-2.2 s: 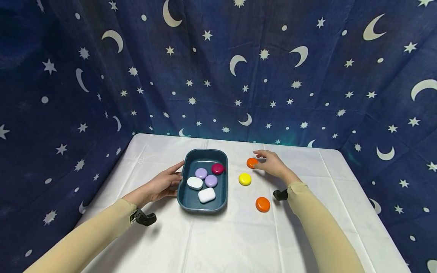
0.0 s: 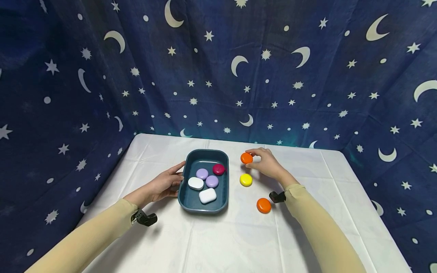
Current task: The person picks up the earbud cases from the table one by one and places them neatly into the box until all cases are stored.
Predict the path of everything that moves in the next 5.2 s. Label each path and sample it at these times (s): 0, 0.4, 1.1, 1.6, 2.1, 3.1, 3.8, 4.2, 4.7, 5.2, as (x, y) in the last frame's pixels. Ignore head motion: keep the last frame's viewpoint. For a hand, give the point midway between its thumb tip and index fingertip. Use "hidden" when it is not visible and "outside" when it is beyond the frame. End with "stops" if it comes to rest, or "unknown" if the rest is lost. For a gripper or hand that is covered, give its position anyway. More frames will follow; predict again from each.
round orange earbud case: (247, 158) (231, 158) (217, 167) (218, 177) (218, 188) stops
round yellow earbud case: (246, 180) (246, 180) (246, 180) (246, 180) (246, 180) (246, 180) (246, 179) (246, 179) (244, 174) (230, 164)
right hand: (247, 159) (232, 159) (217, 168) (218, 177) (224, 171) (249, 174) (247, 181) (246, 181) (245, 176) (231, 165)

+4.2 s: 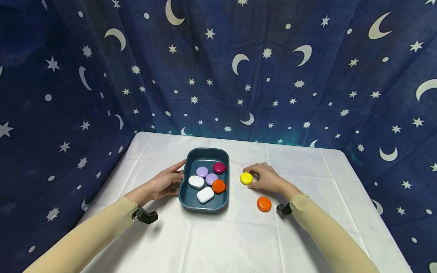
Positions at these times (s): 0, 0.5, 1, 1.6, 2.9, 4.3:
round yellow earbud case: (247, 178) (244, 173) (231, 163) (215, 164) (208, 163) (208, 163)
right hand: (247, 180) (245, 174) (232, 163) (215, 165) (244, 159) (264, 202)

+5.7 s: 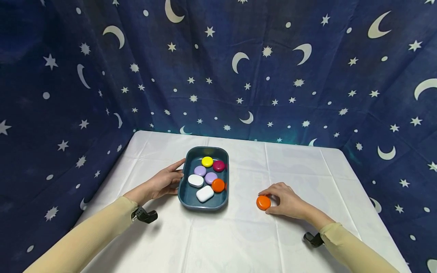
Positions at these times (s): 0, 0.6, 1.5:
round orange earbud case: (264, 202) (237, 181) (200, 187)
right hand: (264, 205) (237, 184) (199, 190)

